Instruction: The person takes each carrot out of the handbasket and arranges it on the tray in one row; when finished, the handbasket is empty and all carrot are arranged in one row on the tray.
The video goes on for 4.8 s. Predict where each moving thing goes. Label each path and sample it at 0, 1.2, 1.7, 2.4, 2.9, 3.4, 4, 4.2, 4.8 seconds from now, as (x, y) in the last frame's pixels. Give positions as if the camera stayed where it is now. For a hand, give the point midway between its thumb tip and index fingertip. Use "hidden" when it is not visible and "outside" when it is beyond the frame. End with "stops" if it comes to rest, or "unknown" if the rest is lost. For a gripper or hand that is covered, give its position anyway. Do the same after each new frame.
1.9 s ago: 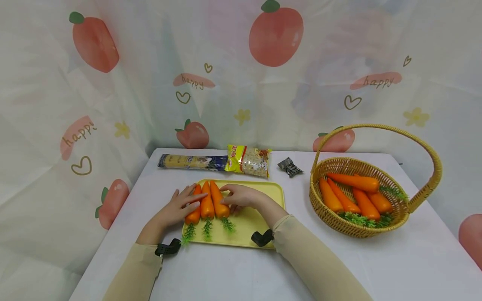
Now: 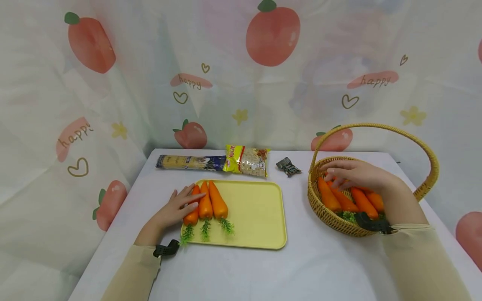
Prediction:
orange carrot with green leaves: (343, 200) (337, 195) (335, 194) (336, 193) (338, 182) (341, 172) (346, 159) (343, 160) (335, 172)
right hand: (331, 172) (343, 188) (339, 187) (341, 187) (345, 177) (346, 167) (351, 157) (350, 157) (341, 163)

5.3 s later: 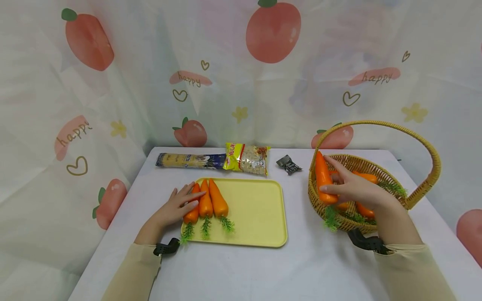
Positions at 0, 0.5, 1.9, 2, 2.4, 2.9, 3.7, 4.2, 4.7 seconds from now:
orange carrot with green leaves: (324, 180) (307, 181) (252, 191) (249, 193) (239, 196) (233, 199) stops
right hand: (330, 171) (313, 171) (257, 182) (254, 184) (245, 188) (238, 192) (237, 195) (237, 195) (245, 188)

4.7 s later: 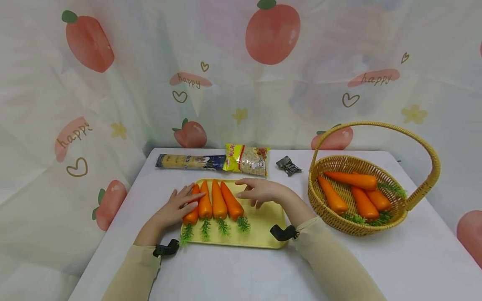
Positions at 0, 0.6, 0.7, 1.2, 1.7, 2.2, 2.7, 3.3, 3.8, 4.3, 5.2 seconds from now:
orange carrot with green leaves: (332, 196) (332, 196) (332, 196) (332, 196) (332, 196) (331, 195) (327, 195) (326, 195) (332, 191) (335, 188) (339, 172)
right hand: (244, 189) (299, 179) (311, 176) (340, 173) (343, 182) (338, 184) (334, 191) (334, 195) (338, 192) (342, 180) (347, 163)

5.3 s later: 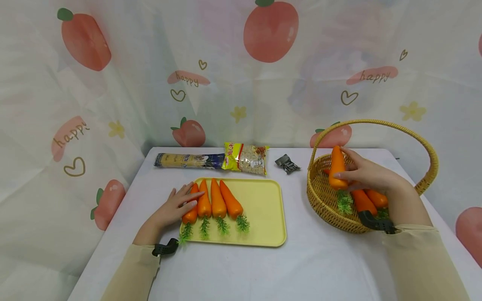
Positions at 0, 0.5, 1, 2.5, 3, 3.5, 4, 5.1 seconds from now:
orange carrot with green leaves: (337, 169) (324, 174) (320, 178) (255, 197) (248, 199) stops
right hand: (345, 160) (333, 164) (327, 169) (261, 189) (253, 191) (252, 195) stops

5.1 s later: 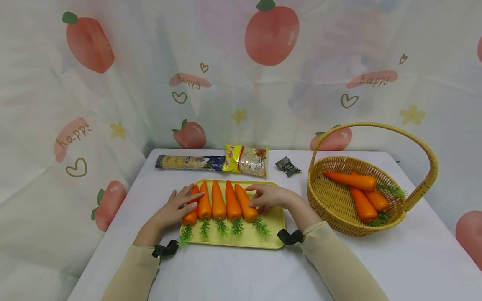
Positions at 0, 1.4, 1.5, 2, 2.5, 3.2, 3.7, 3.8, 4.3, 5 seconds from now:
orange carrot with green leaves: (354, 181) (353, 180) (353, 180) (346, 183) (331, 195) (331, 195) (326, 194) (326, 195) (328, 192) (332, 188)
right hand: (255, 197) (346, 163) (349, 163) (354, 168) (346, 172) (338, 185) (331, 191) (331, 193) (333, 192) (338, 179)

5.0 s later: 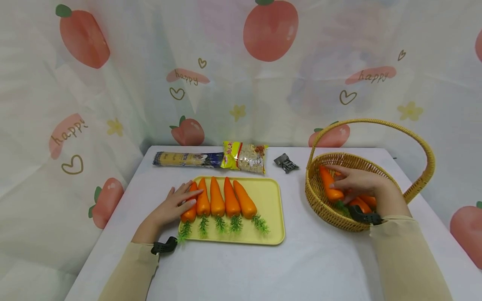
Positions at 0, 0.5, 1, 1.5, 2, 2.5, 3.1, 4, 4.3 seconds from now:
orange carrot with green leaves: (331, 185) (333, 177) (333, 171) (326, 179) (307, 186) (287, 189) (266, 193) (258, 199) (258, 200)
right hand: (336, 176) (341, 167) (339, 163) (331, 170) (313, 176) (292, 181) (272, 185) (266, 192) (265, 193)

